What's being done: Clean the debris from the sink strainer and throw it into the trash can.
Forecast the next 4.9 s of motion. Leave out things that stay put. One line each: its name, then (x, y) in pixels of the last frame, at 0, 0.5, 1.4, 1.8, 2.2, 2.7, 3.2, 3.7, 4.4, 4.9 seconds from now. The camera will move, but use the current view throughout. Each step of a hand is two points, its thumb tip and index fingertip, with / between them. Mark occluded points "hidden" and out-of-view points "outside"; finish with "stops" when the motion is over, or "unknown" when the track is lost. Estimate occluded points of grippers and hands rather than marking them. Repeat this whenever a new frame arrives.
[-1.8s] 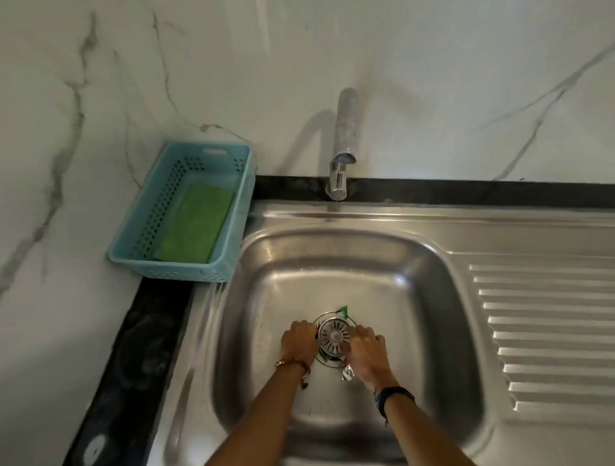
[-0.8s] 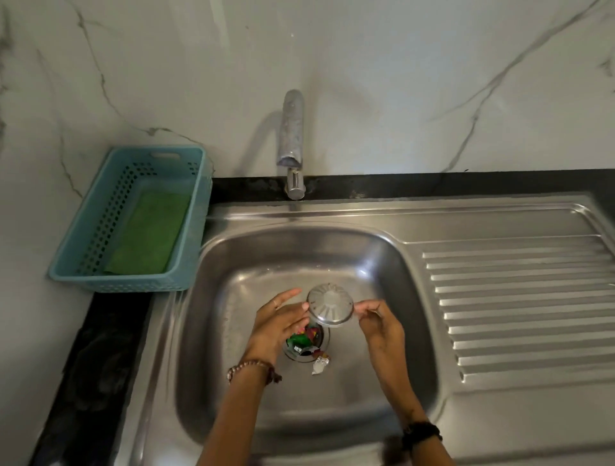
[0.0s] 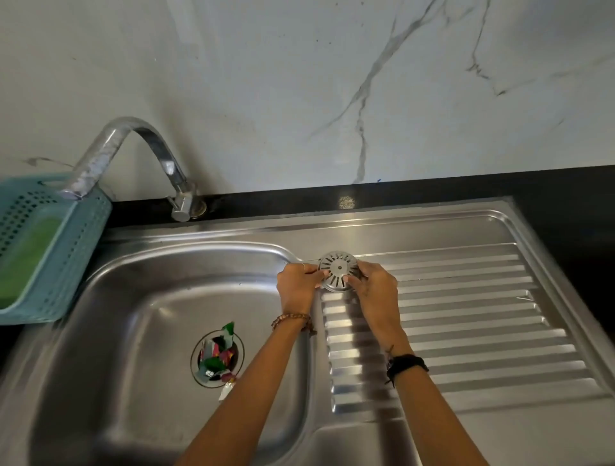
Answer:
green printed wrapper scrap: hidden hidden (205, 356) (198, 360) (184, 344) outside outside outside hidden hidden
green and white wrapper strip: (213, 365) (213, 365) (226, 365) (236, 361) (222, 342) outside outside outside outside outside
left hand: (326, 270)/(323, 273) (262, 319)/(260, 323) (199, 366)/(204, 356) (193, 364)/(199, 364) (169, 349)/(172, 343) outside outside outside outside outside
right hand: (347, 275)/(351, 261) (269, 301)/(268, 292) (225, 358)/(227, 363) (228, 361)/(226, 360) (206, 349)/(199, 353) outside outside outside outside outside

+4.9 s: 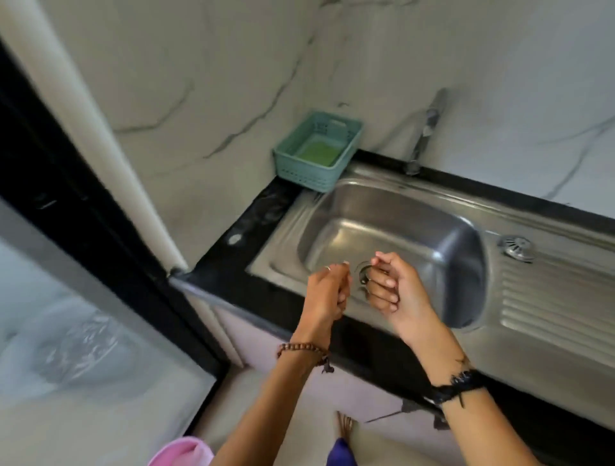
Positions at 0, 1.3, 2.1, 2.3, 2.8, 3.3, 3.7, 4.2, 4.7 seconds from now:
red and silver wrapper scrap: hidden (339, 252) outside outside hidden hidden hidden hidden hidden
crumpled silver foil scrap: hidden (353, 248) outside outside hidden hidden hidden hidden hidden
green and clear wrapper scrap: hidden hidden hidden hidden hidden (375, 275) (375, 275) (385, 266) (387, 256)
left hand: (347, 265)/(348, 285) (340, 248)/(340, 245) outside outside outside (225, 318)/(223, 341) (366, 246)/(370, 254) (369, 267)/(368, 268) (367, 260)/(365, 262)
right hand: (376, 254)/(375, 265) (358, 245)/(363, 248) outside (178, 465)/(177, 465) (164, 450)/(164, 456) (254, 305)/(266, 322) (404, 236)/(409, 243) (390, 262)/(388, 263) (388, 256)/(390, 255)

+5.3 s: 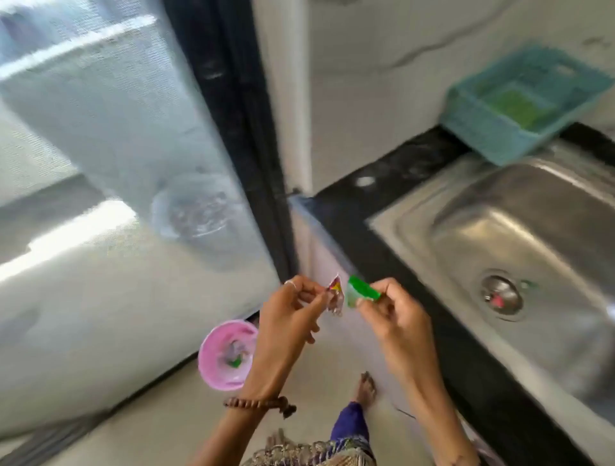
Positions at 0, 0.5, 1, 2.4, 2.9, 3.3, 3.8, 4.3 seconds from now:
multicolored foil wrapper scrap: (334, 294) (198, 372) hidden hidden hidden hidden hidden hidden
green and clear wrapper scrap: (361, 290) (215, 350) (213, 356) hidden hidden hidden hidden hidden
small silver wrapper scrap: hidden hidden hidden (488, 295) (494, 293) (524, 252) (213, 358) (206, 361)
pink and green wrapper scraps: (498, 302) (498, 302) (498, 302) (498, 302) (498, 299) (546, 250) (236, 354) (217, 357)
left hand: (326, 296)/(327, 302) (194, 377)/(197, 374) (210, 363)/(214, 361) (484, 277)/(481, 279) (486, 283)/(480, 284) (509, 252)/(508, 258) (211, 363)/(216, 376) (207, 369)/(208, 370)
right hand: (353, 302)/(360, 309) (218, 355)/(219, 349) (228, 349)/(223, 352) (522, 283)/(523, 282) (510, 292)/(505, 292) (543, 249)/(544, 252) (233, 356)/(232, 363) (213, 357)/(214, 363)

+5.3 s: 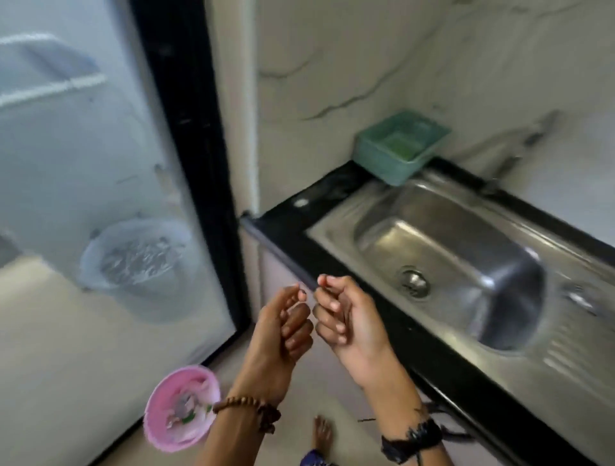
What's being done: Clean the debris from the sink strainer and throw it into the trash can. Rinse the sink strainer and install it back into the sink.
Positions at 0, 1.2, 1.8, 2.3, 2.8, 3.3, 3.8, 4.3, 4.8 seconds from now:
round metal sink strainer: (580, 299) (562, 282) (465, 219) (466, 213) (462, 218) (453, 224) (455, 221) (464, 228) (446, 245)
chrome faucet handle: (490, 186) (490, 186) (502, 177) (501, 172) (501, 172) (501, 172) (501, 172) (497, 173) (499, 183)
left hand: (300, 287)/(301, 308) (560, 274)/(565, 281) (463, 210)/(464, 211) (457, 210)/(461, 208) (445, 216)/(452, 212) (443, 226)/(449, 221) (452, 211)/(452, 214) (464, 222)/(461, 225) (442, 246)/(448, 246)
right hand: (325, 281)/(322, 287) (552, 277)/(580, 273) (484, 193)/(505, 163) (490, 199)/(479, 203) (470, 218)/(475, 206) (465, 225)/(467, 210) (471, 226)/(469, 215) (498, 154)/(492, 163) (464, 236)/(456, 244)

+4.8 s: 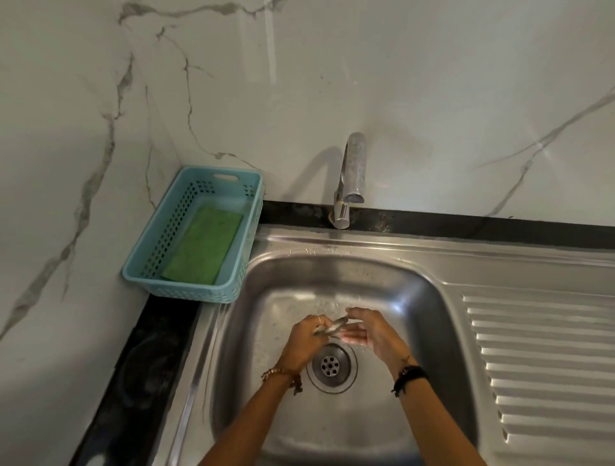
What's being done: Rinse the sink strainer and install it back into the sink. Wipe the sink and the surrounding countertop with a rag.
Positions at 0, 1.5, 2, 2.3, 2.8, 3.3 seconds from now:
round metal sink strainer: (332, 328) (339, 370) (330, 367) stops
left hand: (329, 338)/(336, 332) (314, 393)/(309, 344) (314, 395)/(310, 343) (314, 392)/(309, 344) (320, 401)/(312, 358) (230, 279)/(194, 245)
right hand: (344, 310)/(342, 318) (355, 367)/(360, 362) (344, 364)/(343, 357) (333, 367)/(330, 361) (322, 394)/(324, 356) (214, 246)/(205, 245)

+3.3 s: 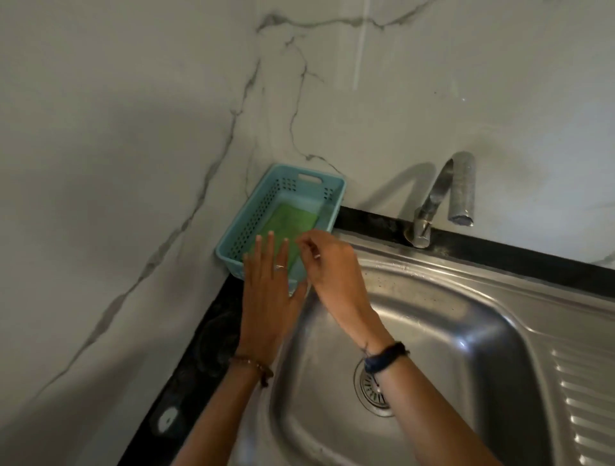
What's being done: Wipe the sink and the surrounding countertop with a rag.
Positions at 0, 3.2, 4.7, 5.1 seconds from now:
green cleaning rag: (288, 227) (374, 262) (449, 293) (383, 255)
left hand: (308, 276)/(282, 238) (314, 270)/(306, 269) (375, 293)/(373, 251) (337, 289)/(338, 246)
right hand: (304, 242)/(295, 240) (360, 250)/(381, 225) (443, 287)/(447, 269) (353, 262)/(352, 237)

